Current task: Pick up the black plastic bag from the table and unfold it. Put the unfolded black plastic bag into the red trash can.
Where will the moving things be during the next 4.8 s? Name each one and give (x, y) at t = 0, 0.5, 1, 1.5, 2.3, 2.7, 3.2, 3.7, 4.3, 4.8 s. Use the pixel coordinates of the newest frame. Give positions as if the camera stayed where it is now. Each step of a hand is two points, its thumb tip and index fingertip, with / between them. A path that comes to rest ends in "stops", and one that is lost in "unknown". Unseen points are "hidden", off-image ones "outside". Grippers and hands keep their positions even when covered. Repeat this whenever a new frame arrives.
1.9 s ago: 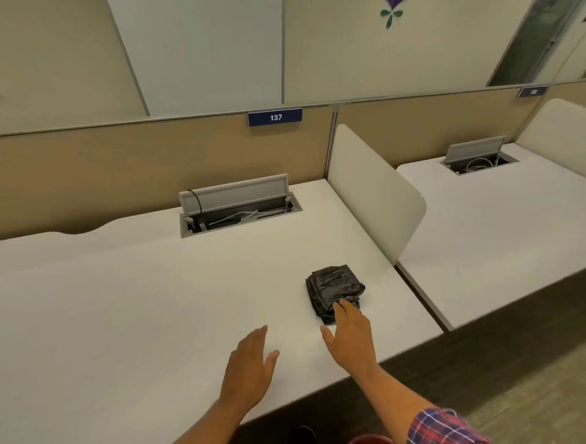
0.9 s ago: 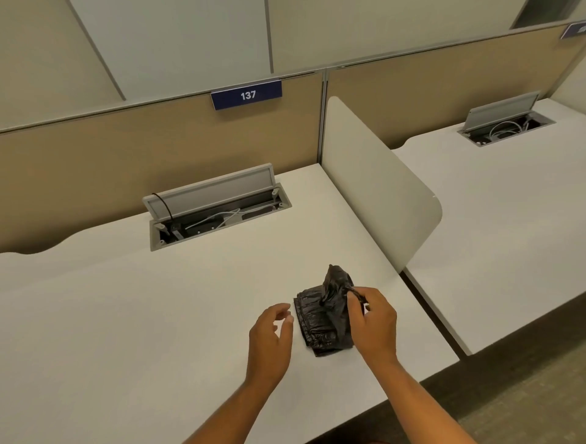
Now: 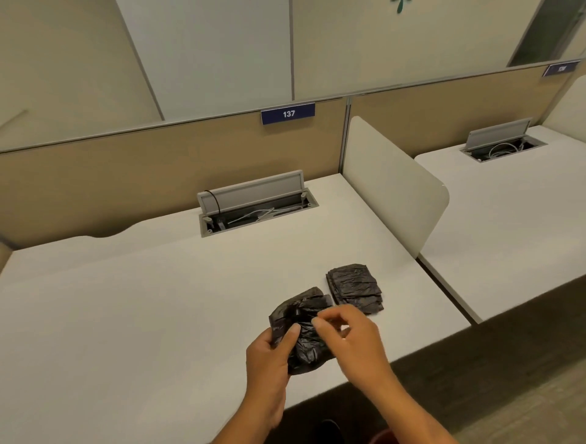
black plastic bag: (301, 328) outside outside outside outside outside outside outside outside outside
left hand: (294, 328)/(298, 322) (259, 431)/(270, 420) outside outside outside outside outside outside outside outside
right hand: (312, 327)/(317, 317) (325, 414)/(316, 424) outside/(371, 407) outside outside outside outside outside outside outside

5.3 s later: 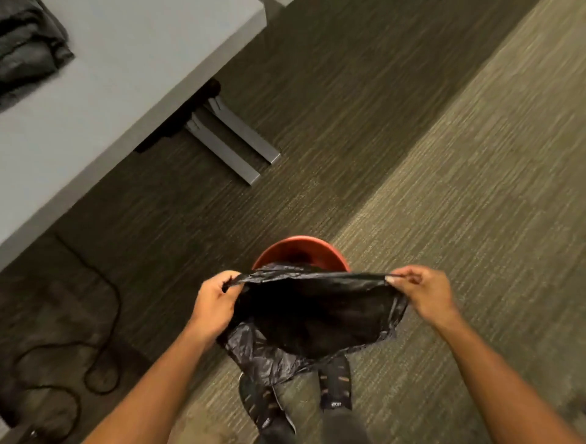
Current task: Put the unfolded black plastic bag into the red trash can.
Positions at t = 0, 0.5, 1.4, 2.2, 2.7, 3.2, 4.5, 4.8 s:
black plastic bag: (309, 316) (311, 285) (300, 265) (300, 282) (302, 293) (304, 298) (295, 295) (289, 305)
left hand: (241, 285)/(250, 288) (266, 275)/(268, 283) (249, 250)/(253, 253) (248, 305)/(245, 301) (270, 334)/(271, 333) (288, 350)/(288, 349) (260, 344)/(261, 341) (242, 324)/(243, 319)
right hand: (389, 286)/(390, 282) (372, 254)/(366, 262) (342, 244)/(335, 249) (356, 298)/(360, 289) (353, 316)/(359, 312) (350, 330)/(356, 323) (305, 288)/(304, 283) (261, 274)/(260, 271)

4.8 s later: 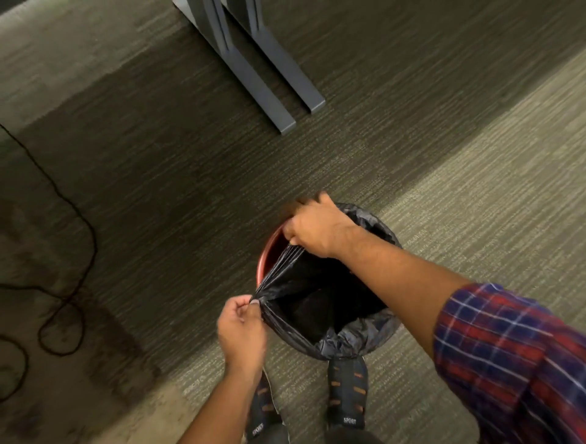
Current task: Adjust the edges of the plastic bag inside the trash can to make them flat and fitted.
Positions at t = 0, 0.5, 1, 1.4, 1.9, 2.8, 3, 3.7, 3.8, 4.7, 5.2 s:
left hand: (253, 304)/(257, 298) (247, 259)/(252, 259) (259, 249)/(264, 252) (253, 267)/(264, 275) (258, 284)/(269, 285) (272, 314)/(251, 302) (267, 325)/(246, 301) stops
right hand: (292, 240)/(291, 237) (307, 218)/(314, 220) (322, 217)/(328, 220) (361, 223)/(354, 243) (366, 241)/(359, 252) (303, 294)/(304, 277) (280, 307)/(291, 297) (324, 259)/(326, 261) (322, 262)/(323, 259) (311, 333)/(317, 306) (312, 267)/(314, 255)

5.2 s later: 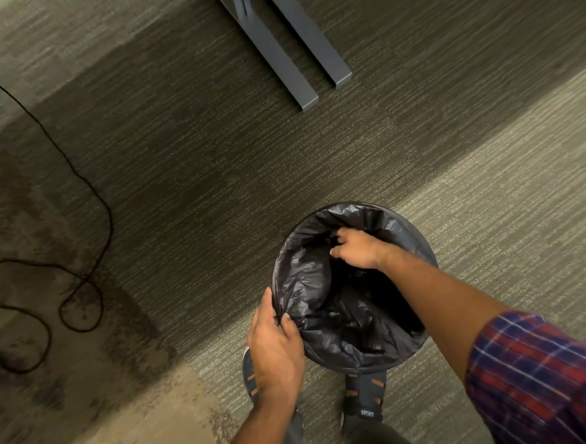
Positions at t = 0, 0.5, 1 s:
left hand: (282, 315)/(263, 287) (286, 312)/(264, 294) (287, 323)/(283, 311)
right hand: (335, 254)/(336, 242) (430, 273)/(438, 260) (424, 304)/(427, 306)

